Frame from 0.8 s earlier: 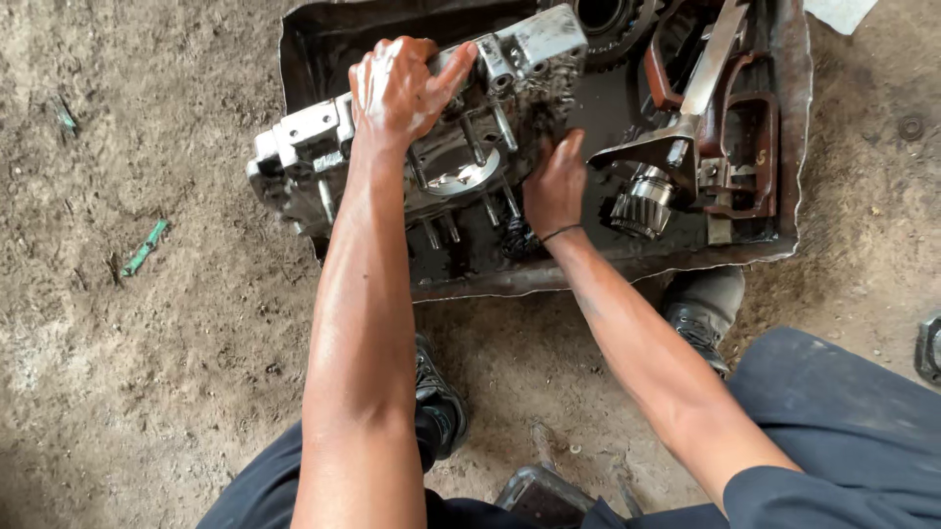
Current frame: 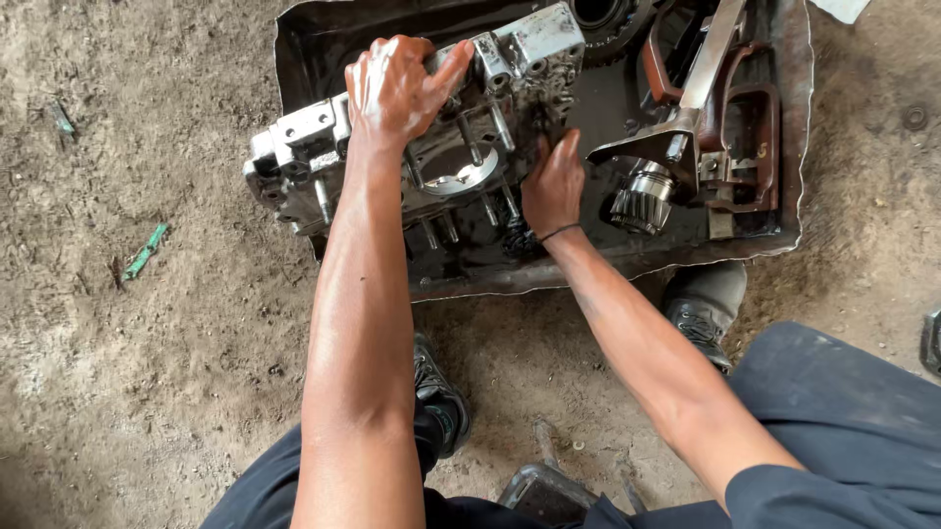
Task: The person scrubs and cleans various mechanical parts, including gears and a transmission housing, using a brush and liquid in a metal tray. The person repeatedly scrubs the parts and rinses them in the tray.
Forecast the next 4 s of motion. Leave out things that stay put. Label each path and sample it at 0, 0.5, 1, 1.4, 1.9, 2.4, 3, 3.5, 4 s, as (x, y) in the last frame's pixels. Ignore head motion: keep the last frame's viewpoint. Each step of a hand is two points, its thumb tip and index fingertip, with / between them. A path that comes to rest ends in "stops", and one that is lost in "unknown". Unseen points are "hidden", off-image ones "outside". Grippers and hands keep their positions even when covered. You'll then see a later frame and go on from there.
silver metal transmission housing: (423, 140) (420, 141) (423, 142) (419, 144) (422, 139) (421, 136) (414, 138) (406, 144) (406, 147)
small scrubbing brush: (551, 129) (549, 132) (553, 159) (556, 143) (550, 164) (564, 145) (549, 124) (536, 105) (578, 149)
left hand: (466, 49)/(423, 57) (469, 44)/(426, 49) (466, 44)/(426, 58) (465, 45)/(424, 55) (470, 43)/(430, 53) (470, 42)/(430, 59) (462, 41)/(420, 53) (451, 44)/(412, 65) (461, 70)/(418, 91)
right hand: (543, 148)/(550, 144) (545, 148)/(550, 137) (546, 170)/(557, 156) (553, 164)/(559, 140) (542, 171)/(551, 172) (554, 157)/(566, 145) (571, 136)/(568, 89) (555, 135)/(545, 97) (561, 126)/(563, 133)

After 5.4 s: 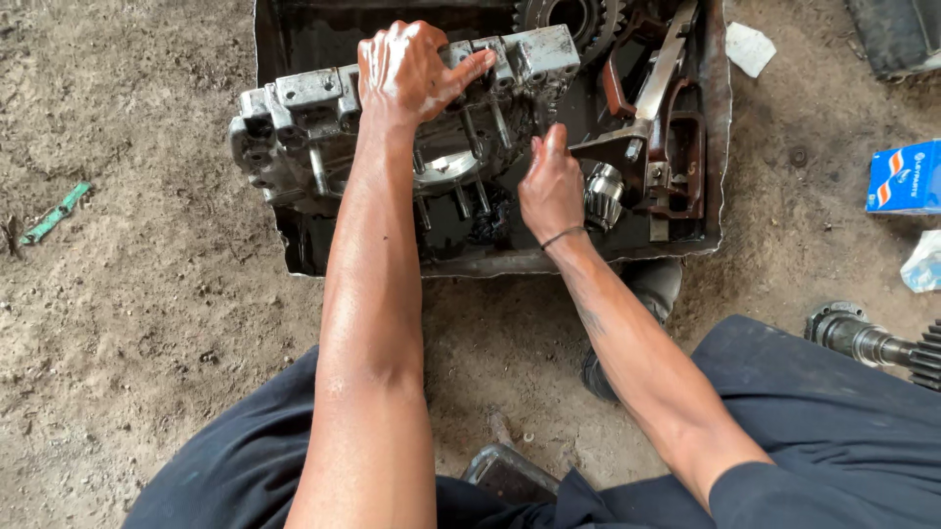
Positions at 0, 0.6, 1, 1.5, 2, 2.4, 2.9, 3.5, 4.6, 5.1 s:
right hand: (541, 139)/(540, 144) (534, 147)/(545, 149) (535, 138)/(550, 139) (532, 136)/(546, 142) (533, 137)/(549, 140) (542, 153)/(554, 153) (544, 138)/(558, 141) (545, 142)/(552, 145) stops

